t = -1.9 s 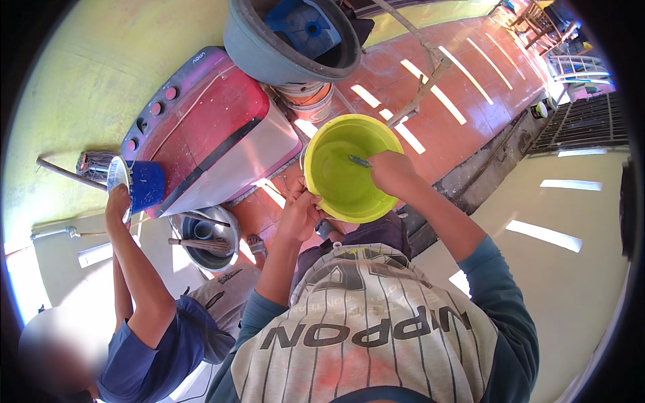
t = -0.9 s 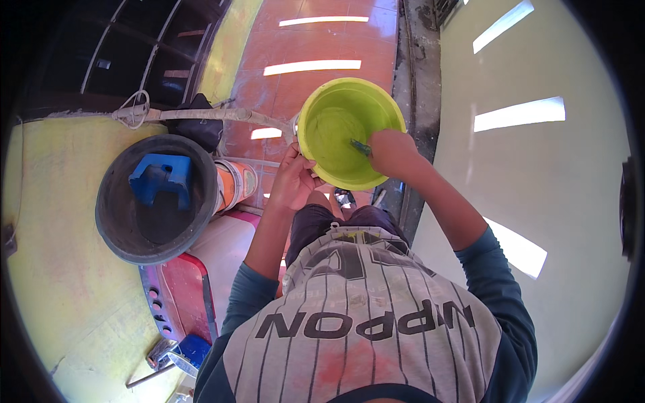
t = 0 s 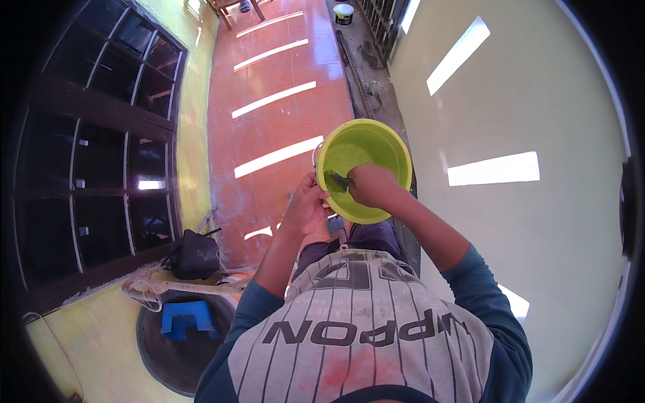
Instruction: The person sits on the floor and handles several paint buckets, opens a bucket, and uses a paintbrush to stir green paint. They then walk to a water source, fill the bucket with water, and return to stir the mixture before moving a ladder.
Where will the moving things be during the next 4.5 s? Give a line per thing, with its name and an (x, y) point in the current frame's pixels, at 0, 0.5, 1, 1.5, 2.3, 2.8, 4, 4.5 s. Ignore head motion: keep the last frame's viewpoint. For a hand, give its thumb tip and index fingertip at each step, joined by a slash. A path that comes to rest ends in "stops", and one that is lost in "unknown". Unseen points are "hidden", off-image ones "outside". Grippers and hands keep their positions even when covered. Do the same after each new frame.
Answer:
blue bucket with green paint inside: (364, 170) (353, 90) (347, 39) (312, 2) outside outside outside outside
paintbrush with blue handle: (340, 180) (355, 85) (327, 57) (315, 4) outside outside outside outside
left hand: (324, 191)/(325, 178) (317, 104)/(317, 95) (314, 49)/(315, 44) (286, 8)/(288, 6) outside outside outside outside
right hand: (358, 187)/(358, 185) (374, 96)/(371, 96) (342, 58)/(340, 61) (327, 6)/(328, 8) outside outside outside outside

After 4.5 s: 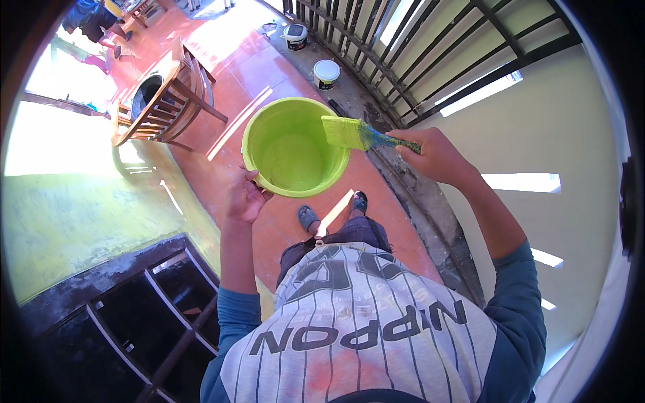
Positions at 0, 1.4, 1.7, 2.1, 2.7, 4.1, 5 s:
blue bucket with green paint inside: (295, 147) (329, 139) (322, 153) (295, 166) (272, 172) (312, 169) (326, 161)
paintbrush with blue handle: (370, 136) (337, 129) (325, 155) (284, 181) (281, 159) (311, 187) (327, 154)
left hand: (252, 171)/(258, 157) (295, 159)/(292, 147) (289, 168)/(286, 156) (270, 188)/(265, 178) (247, 187)/(241, 180) (282, 188)/(279, 179) (293, 175)/(294, 164)
right hand: (403, 151)/(391, 137) (364, 134)/(357, 131) (347, 158)/(346, 157) (291, 183)/(285, 178) (300, 158)/(303, 156) (328, 195)/(328, 192) (345, 165)/(344, 161)

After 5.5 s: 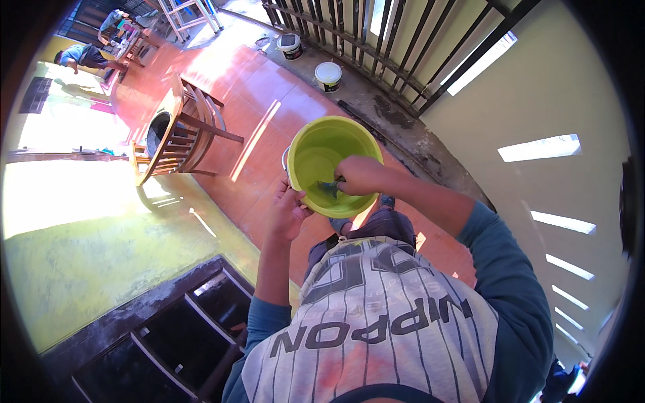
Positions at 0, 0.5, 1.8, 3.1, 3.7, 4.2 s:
blue bucket with green paint inside: (334, 165) (323, 153) (314, 145) (312, 164) (296, 163) (301, 154)
paintbrush with blue handle: (329, 187) (341, 122) (359, 151) (332, 174) (359, 172) (349, 150)
left hand: (299, 191)/(299, 178) (293, 177)/(293, 167) (297, 171)/(291, 163) (292, 184)/(289, 180) (277, 181)/(275, 182) (281, 173)/(280, 175)
right hand: (344, 187)/(343, 182) (372, 119)/(368, 110) (390, 153)/(378, 147) (363, 173)/(359, 167) (389, 175)/(380, 165) (374, 138)/(381, 142)

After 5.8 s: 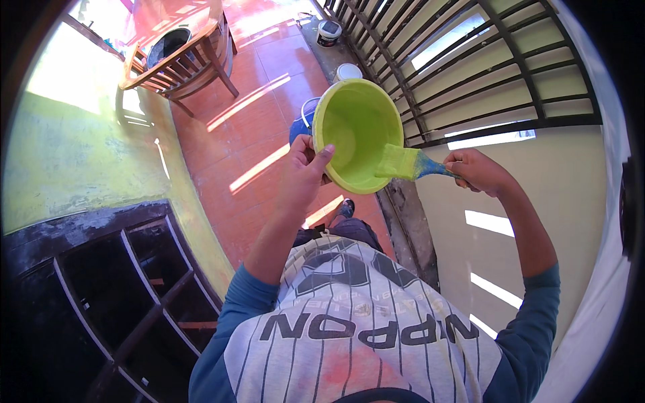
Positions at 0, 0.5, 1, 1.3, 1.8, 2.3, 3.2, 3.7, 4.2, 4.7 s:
blue bucket with green paint inside: (353, 135) (336, 117) (329, 110) (333, 110) (376, 109) (416, 101) (436, 125) (400, 94) (368, 66) (350, 58)
paintbrush with blue handle: (421, 165) (441, 127) (386, 139) (394, 145) (443, 153) (494, 148) (443, 127) (394, 97) (381, 102) (381, 93)
left hand: (329, 144)/(323, 146) (308, 129)/(303, 128) (294, 117)/(294, 112) (298, 115)/(298, 110) (345, 111)/(340, 107) (392, 101)/(382, 96) (416, 123)/(408, 118) (378, 86)/(371, 89) (350, 63)/(343, 65) (332, 56)/(327, 59)
right hand: (448, 166)/(448, 172) (472, 135)/(468, 136) (422, 156)/(416, 144) (432, 163)/(427, 151) (471, 173)/(469, 161) (515, 169)/(514, 157) (458, 133)/(453, 126) (412, 103)/(407, 98) (406, 109)/(405, 104) (402, 106)/(404, 104)

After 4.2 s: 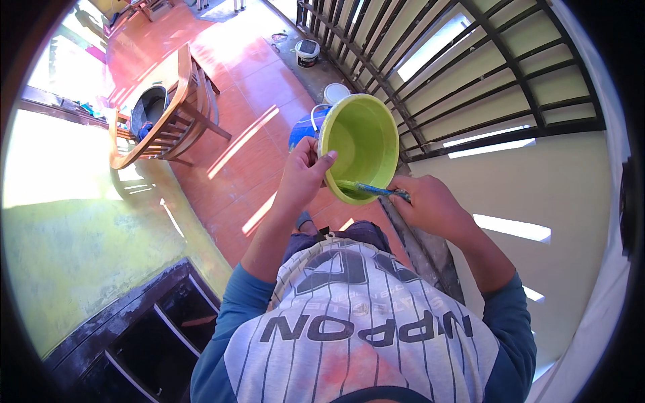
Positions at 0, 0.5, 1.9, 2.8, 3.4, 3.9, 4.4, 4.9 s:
blue bucket with green paint inside: (352, 148) (331, 139) (326, 149) (289, 109) (282, 34) (241, 4) outside outside
paintbrush with blue handle: (371, 188) (370, 171) (303, 141) (270, 103) (268, 58) (241, 14) (205, 3) outside
left hand: (332, 149)/(326, 151) (312, 141)/(307, 143) (291, 157)/(291, 154) (258, 121)/(258, 122) (256, 45)/(254, 50) (220, 14)/(220, 18) outside/(202, 1) outside
right hand: (397, 195)/(395, 185) (392, 186)/(395, 179) (318, 147)/(318, 144) (287, 103)/(286, 102) (279, 52)/(278, 53) (255, 9)/(254, 10) outside outside

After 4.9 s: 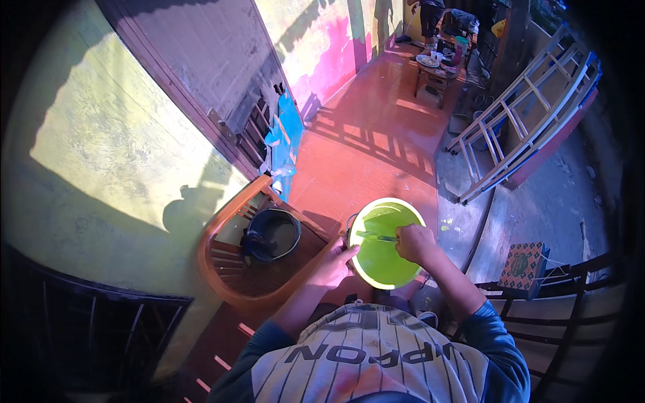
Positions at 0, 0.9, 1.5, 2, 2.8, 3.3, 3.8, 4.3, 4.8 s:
blue bucket with green paint inside: (387, 243) (307, 276) (310, 283) (267, 313) (213, 391) outside outside outside outside
paintbrush with blue handle: (383, 238) (317, 276) (323, 291) (281, 319) (230, 375) outside outside outside outside
left hand: (358, 248)/(360, 240) (288, 302)/(288, 298) (282, 311)/(281, 300) (255, 342)/(254, 329) outside outside outside outside outside
right hand: (402, 242)/(402, 240) (326, 272)/(324, 264) (324, 300)/(328, 289) (286, 316)/(283, 305) (221, 357)/(208, 362) outside outside outside outside

